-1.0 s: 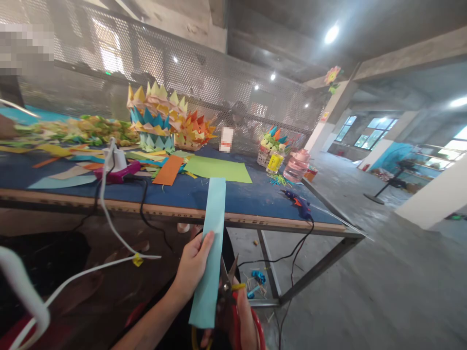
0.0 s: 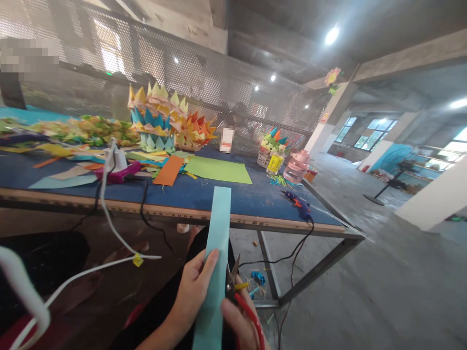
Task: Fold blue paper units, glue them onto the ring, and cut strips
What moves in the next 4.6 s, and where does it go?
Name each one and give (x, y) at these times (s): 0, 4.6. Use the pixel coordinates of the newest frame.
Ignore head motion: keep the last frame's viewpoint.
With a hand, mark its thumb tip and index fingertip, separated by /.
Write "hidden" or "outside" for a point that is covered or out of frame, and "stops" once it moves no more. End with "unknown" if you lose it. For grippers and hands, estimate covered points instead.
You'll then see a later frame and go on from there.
left hand: (220, 251)/(218, 267) (215, 239)/(215, 254)

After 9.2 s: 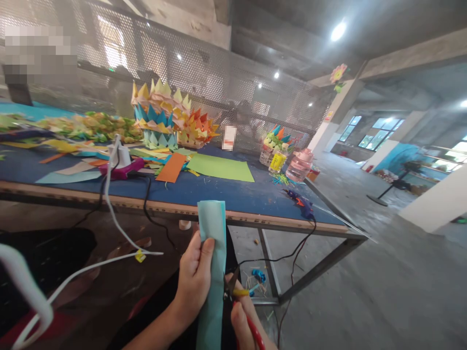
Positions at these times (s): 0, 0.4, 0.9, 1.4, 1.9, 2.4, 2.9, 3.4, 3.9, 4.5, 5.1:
folded light blue paper: (215, 276) (217, 278) (219, 277) (219, 279) (217, 271) (212, 270) (215, 272) (215, 274) (216, 276) (217, 278) (203, 263)
red and yellow scissors: hidden hidden hidden hidden (239, 273) (235, 269) (235, 270) (239, 266) (243, 260) (246, 254) (258, 261)
left hand: (215, 238)/(215, 247) (216, 241)/(217, 247) (220, 244)/(221, 253) (222, 247)/(222, 260) (228, 224)/(227, 233) (220, 214)/(219, 226) (218, 223)/(220, 229) (222, 228)/(225, 232) (224, 230)/(225, 239) (227, 234)/(229, 243) (200, 194)/(201, 203)

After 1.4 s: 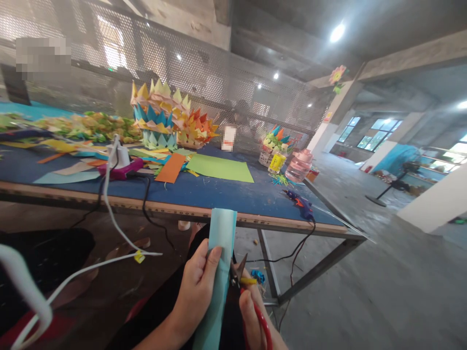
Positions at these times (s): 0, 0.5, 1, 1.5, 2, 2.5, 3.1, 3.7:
folded light blue paper: (218, 280) (215, 272) (211, 271) (213, 274) (214, 276) (215, 277) (216, 279) (201, 264)
red and yellow scissors: hidden (238, 275) (234, 270) (234, 271) (238, 267) (242, 261) (245, 255) (257, 262)
left hand: (221, 248)/(221, 261) (227, 225)/(226, 234) (220, 215)/(218, 226) (217, 224)/(219, 230) (221, 228)/(224, 233) (224, 231)/(225, 240) (226, 235)/(228, 244) (199, 195)/(200, 203)

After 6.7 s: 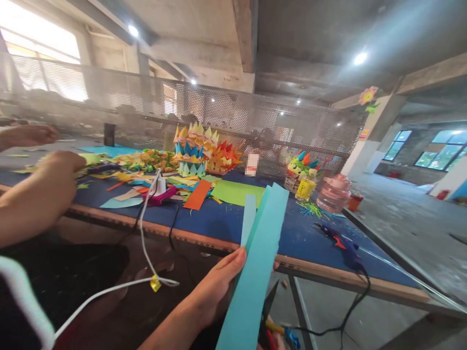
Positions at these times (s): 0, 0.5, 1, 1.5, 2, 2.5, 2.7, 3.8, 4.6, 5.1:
folded light blue paper: (255, 267) (231, 265) (237, 271) (241, 272) (249, 279) (239, 277) (246, 274) (234, 268) (252, 286) (270, 309)
red and yellow scissors: hidden hidden (262, 327) (266, 320) (266, 322) (266, 324) (278, 324) (271, 314) (310, 349) outside
left hand: (248, 248)/(263, 252) (242, 235)/(242, 238) (246, 249)/(245, 248) (234, 254)/(243, 253) (231, 265)/(244, 261) (223, 260)/(244, 257) (237, 281)/(243, 256) (234, 259)/(232, 259) (259, 291)/(254, 286) (217, 331)/(222, 282)

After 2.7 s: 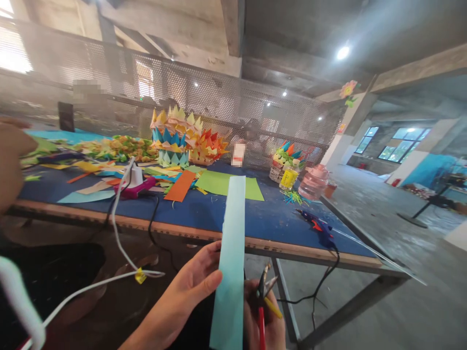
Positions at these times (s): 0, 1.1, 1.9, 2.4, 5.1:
folded light blue paper: (231, 261) (219, 256) (237, 271) (254, 289) (210, 240)
red and yellow scissors: (261, 301) (255, 294) (289, 318) (313, 319) hidden
left hand: (222, 268)/(228, 243) (219, 248)/(217, 247) (244, 275)/(239, 271) (203, 316)/(207, 270) (212, 250)/(212, 275)
right hand: (239, 289)/(242, 287) (249, 304)/(238, 287) (266, 298)/(274, 278) (292, 294)/(288, 283) unknown

